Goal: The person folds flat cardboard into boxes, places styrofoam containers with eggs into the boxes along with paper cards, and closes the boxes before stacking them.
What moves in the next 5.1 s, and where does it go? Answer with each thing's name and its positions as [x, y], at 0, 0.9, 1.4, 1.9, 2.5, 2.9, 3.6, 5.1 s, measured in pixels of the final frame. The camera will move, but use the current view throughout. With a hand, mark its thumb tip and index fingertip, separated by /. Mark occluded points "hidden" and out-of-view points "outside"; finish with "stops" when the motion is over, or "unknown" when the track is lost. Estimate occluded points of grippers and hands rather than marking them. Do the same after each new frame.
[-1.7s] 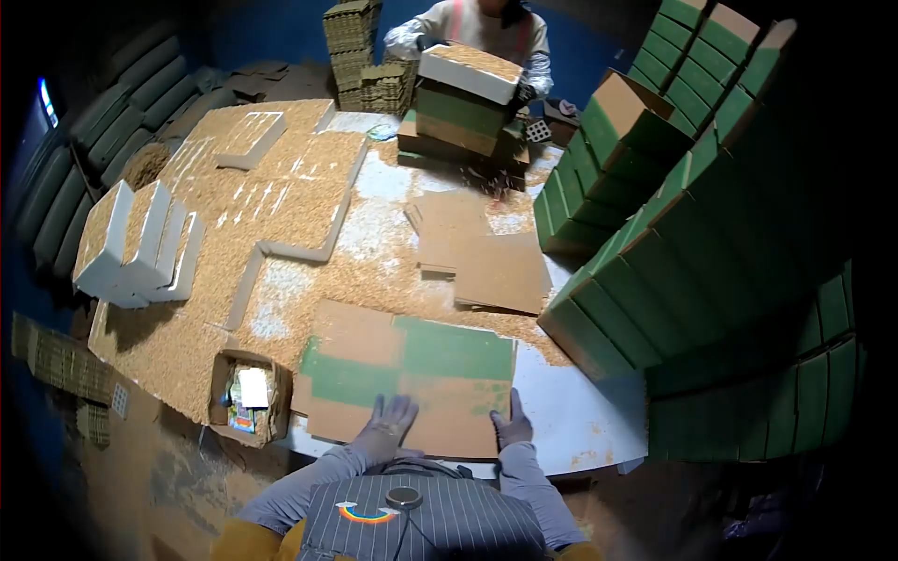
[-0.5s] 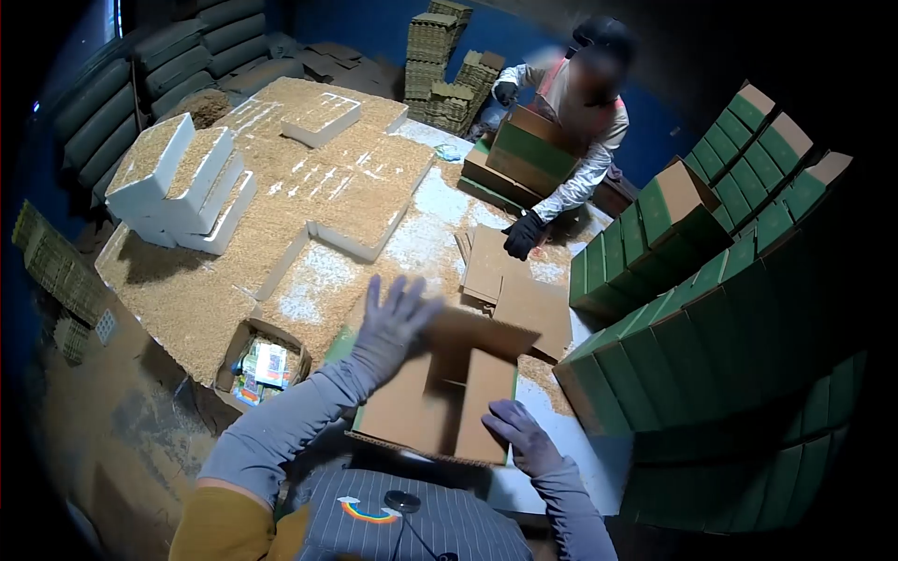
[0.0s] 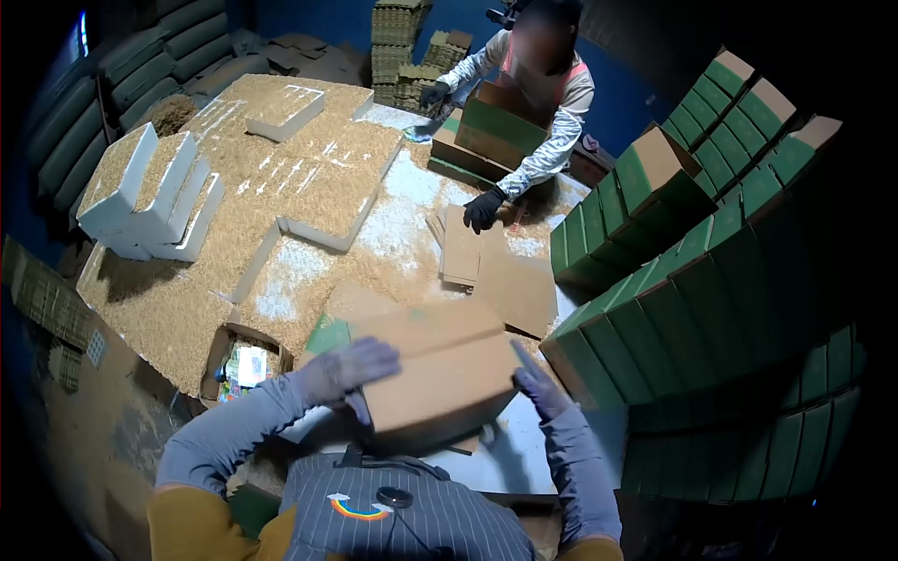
green and brown cardboard box: [435, 374] [433, 390] [441, 393] [446, 415] [414, 452] [423, 394] stops
white foam tray filled with husks: [328, 206] [330, 214] [278, 237] [487, 326] [438, 376] [421, 395] [410, 393] hidden
brown cardboard sheet: [516, 290] [516, 290] [516, 290] [516, 290] [516, 290] [516, 290] [505, 282] [423, 401]
left hand: [375, 393]/[395, 370] [309, 234]/[304, 245] [241, 233]/[230, 227] [417, 332]/[413, 295] [385, 352]/[370, 318] [380, 379]/[361, 338] [250, 370]/[242, 363] [378, 363]/[386, 349]
right hand: [516, 369]/[511, 346] [520, 376]/[513, 372] [518, 381]/[519, 370] [520, 346]/[511, 346] [513, 355]/[505, 353] [506, 336]/[498, 334] [538, 309]/[540, 303] [506, 418]/[507, 403]

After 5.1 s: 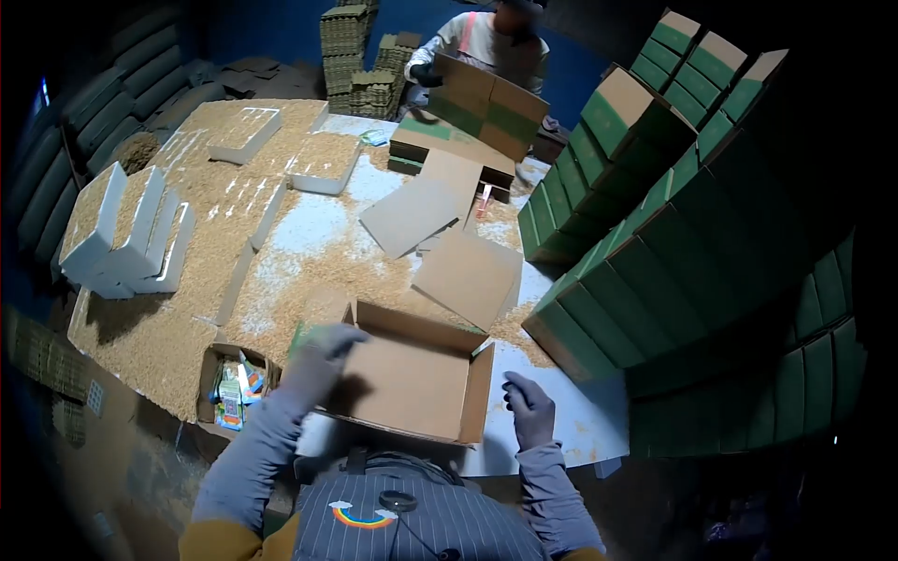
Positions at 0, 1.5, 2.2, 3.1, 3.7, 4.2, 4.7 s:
green and brown cardboard box: [407, 379] hidden [794, 120] hidden hidden hidden hidden
stack of green boxes: [666, 266] [666, 266] [749, 246] [718, 266] [580, 222] stops
green and brown cardboard box: [316, 316] [316, 316] [316, 316] [316, 316] [346, 345] [324, 346] [300, 360]
left hand: [357, 357]/[363, 343] [777, 84]/[756, 47] unknown

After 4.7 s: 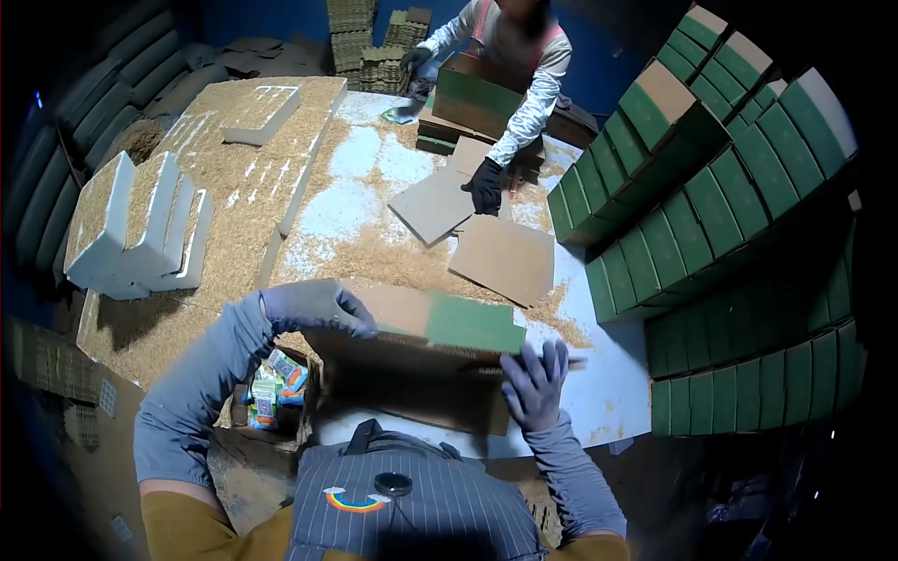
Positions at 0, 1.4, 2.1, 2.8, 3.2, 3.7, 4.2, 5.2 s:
green and brown cardboard box: [418, 376] [422, 374] [424, 374] [429, 443] [423, 373] stops
white foam tray filled with husks: [101, 215] [101, 215] [128, 206] [427, 366] [428, 374] [410, 379] [410, 379] hidden
brown cardboard sheet: [502, 259] [502, 259] [502, 259] [502, 259] [501, 257] [506, 251] [517, 210] [417, 375]
small colorful paper card: hidden hidden hidden hidden hidden [261, 386] [246, 356] hidden
left hand: [371, 330]/[370, 328] [355, 322]/[336, 296] [98, 247]/[112, 239] [374, 356]/[360, 322] [386, 362]/[376, 324] [274, 388]/[259, 380] [266, 364]/[262, 351] [362, 343]/[348, 333]
right hand: [502, 383]/[505, 356] [514, 322]/[509, 320] [511, 329]/[503, 328] [502, 323]/[493, 322] [519, 282]/[525, 263] [545, 241]/[546, 236] [573, 251]/[572, 242] [478, 380]/[477, 367]

